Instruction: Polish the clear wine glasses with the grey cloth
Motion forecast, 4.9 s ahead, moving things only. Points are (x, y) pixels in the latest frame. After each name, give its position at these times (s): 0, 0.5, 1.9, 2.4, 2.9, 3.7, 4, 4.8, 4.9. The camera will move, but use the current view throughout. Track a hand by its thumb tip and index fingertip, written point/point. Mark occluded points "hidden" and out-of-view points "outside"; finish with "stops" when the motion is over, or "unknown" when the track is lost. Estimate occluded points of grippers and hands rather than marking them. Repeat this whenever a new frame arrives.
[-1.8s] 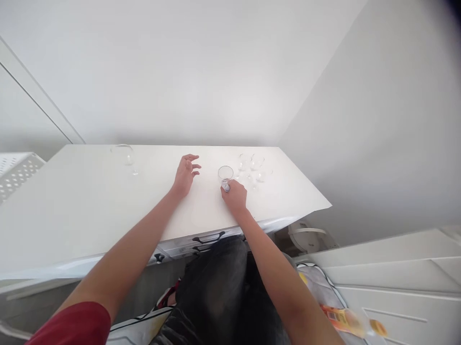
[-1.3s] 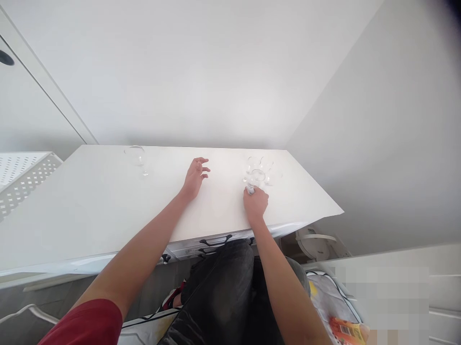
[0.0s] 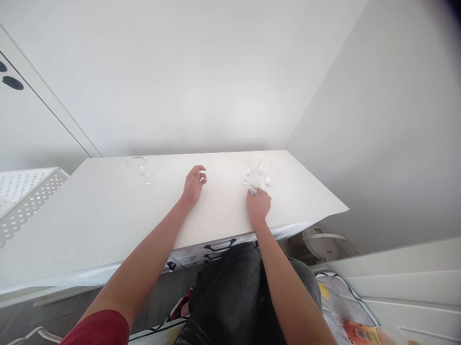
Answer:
grey cloth: (253, 192) (253, 191) (139, 170) (200, 183) (209, 182) (201, 173) (202, 179) (207, 174) (205, 173)
clear wine glass: (139, 170) (139, 170) (135, 165) (188, 167) (183, 170) (189, 167) (197, 168) stops
left hand: (196, 166)/(204, 172) (194, 165)/(201, 174) (176, 165)/(184, 174) (181, 165)/(194, 164) (173, 164)/(182, 165) (188, 164)/(194, 162) (195, 165)/(200, 164) stops
right hand: (250, 192)/(249, 197) (250, 192)/(250, 196) (134, 171)/(136, 160) (194, 169)/(197, 175) (209, 178)/(216, 173) (206, 177)/(204, 170) (201, 184)/(197, 172) (207, 182)/(204, 168) (206, 184)/(203, 168)

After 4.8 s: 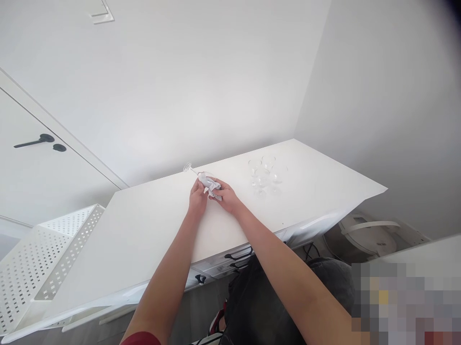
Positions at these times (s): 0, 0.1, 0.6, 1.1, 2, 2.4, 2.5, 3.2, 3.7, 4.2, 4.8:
grey cloth: (210, 185) (209, 184) (208, 186) (214, 188) (221, 178) (212, 183) (216, 182) (211, 189) (223, 180) (222, 181) (221, 184)
clear wine glass: (201, 178) (201, 178) (198, 178) (201, 185) (203, 184) (201, 185) (201, 185) (185, 188) (196, 179) (210, 181) (214, 181)
left hand: (202, 180)/(206, 175) (199, 180)/(205, 176) (196, 180)/(200, 174) (203, 184)/(201, 180) (210, 185)/(206, 182) (208, 182)/(206, 181) (208, 182)/(203, 181) (195, 180)/(188, 185) (195, 179)/(196, 176) (208, 181)/(208, 176) (219, 189)/(215, 183)
right hand: (212, 192)/(206, 180) (212, 194)/(206, 180) (211, 194)/(207, 186) (211, 188)/(210, 188) (231, 173)/(225, 177) (222, 176)/(216, 184) (225, 175)/(220, 181) (224, 180)/(223, 182) (234, 177)/(232, 176) (235, 172)/(222, 176) (221, 178)/(223, 171)

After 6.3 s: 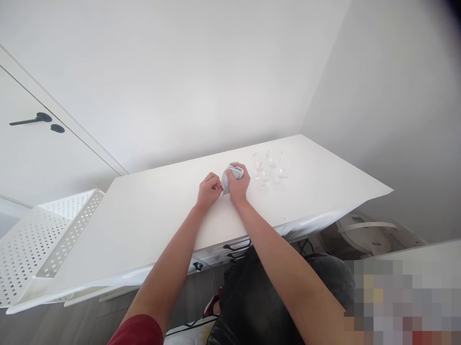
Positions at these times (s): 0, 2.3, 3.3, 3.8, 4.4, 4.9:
grey cloth: (230, 177) (210, 193) (208, 191) (211, 190) (217, 183) (215, 182)
clear wine glass: (228, 179) (203, 177) (196, 175) stops
left hand: (219, 188)/(217, 190) (195, 167)/(205, 168) (186, 170)/(194, 170) unknown
right hand: (229, 171)/(232, 167) (207, 186)/(208, 188) (207, 185)/(206, 180) (209, 182)/(208, 182) (217, 172)/(211, 174) (217, 172)/(212, 173)

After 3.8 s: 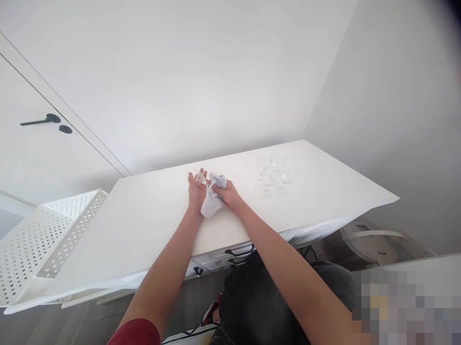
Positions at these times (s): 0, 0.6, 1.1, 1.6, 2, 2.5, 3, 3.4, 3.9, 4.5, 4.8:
grey cloth: (214, 194) (220, 186) (219, 185) (219, 186) (218, 190) stops
clear wine glass: (200, 177) (201, 177) (199, 176) (198, 175) (197, 168) (282, 133) (290, 134) (310, 186) (299, 189) stops
right hand: (212, 186)/(211, 185) (220, 175)/(215, 177) (220, 176)/(216, 176) (220, 178)/(221, 180) (217, 184)/(221, 189) unknown

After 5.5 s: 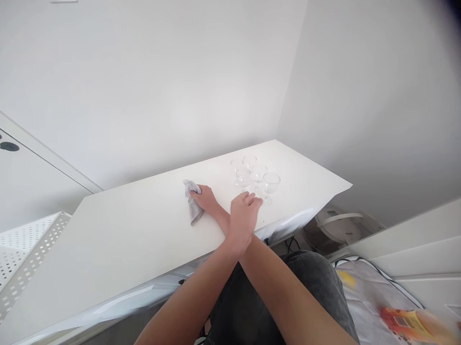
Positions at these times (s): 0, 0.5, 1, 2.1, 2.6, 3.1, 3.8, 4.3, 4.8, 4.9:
grey cloth: (193, 198) (199, 183) (190, 187) (314, 289) (305, 284) stops
clear wine glass: (243, 178) (243, 178) (243, 178) (243, 178) (243, 178) (241, 180) (212, 177) (130, 189) stops
clear wine glass: (236, 169) (236, 169) (236, 169) (236, 169) (236, 169) (236, 170) (202, 173) (113, 196) stops
left hand: (262, 197)/(256, 194) (195, 177)/(195, 178) (189, 186)/(188, 184) (233, 205)/(240, 196) (236, 204)/(246, 194) (239, 205)/(249, 192) (213, 200)/(217, 189) (159, 197)/(144, 196) stops
right hand: (192, 195)/(197, 197) (198, 182)/(196, 186) (199, 190)/(200, 197) (315, 292)/(308, 281) (309, 287)/(302, 276) stops

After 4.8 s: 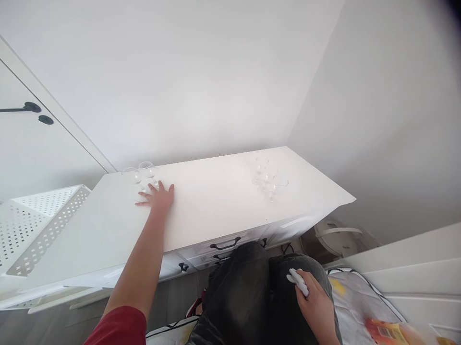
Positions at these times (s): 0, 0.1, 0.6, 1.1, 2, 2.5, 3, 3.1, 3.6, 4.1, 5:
clear wine glass: (279, 187) (279, 187) (279, 187) (279, 187) (283, 187) (283, 185) (260, 181) (251, 178) (213, 180) (167, 185) (134, 187)
clear wine glass: (261, 167) (261, 167) (261, 167) (261, 167) (262, 166) (260, 165) (235, 169) (226, 170) (184, 181) (135, 190) (99, 199)
clear wine glass: (270, 175) (270, 175) (270, 175) (270, 175) (270, 176) (269, 175) (245, 174) (237, 173) (198, 180) (151, 188) (117, 193)
left hand: (172, 183)/(158, 181) (173, 185)/(159, 182) (237, 210)/(242, 196) (261, 207)/(272, 197) (266, 209)/(278, 201) (266, 208)/(278, 200) (252, 208)/(260, 196) (247, 207)/(253, 194) (222, 208)/(218, 193) (182, 210)/(177, 196) (149, 214)/(147, 202)

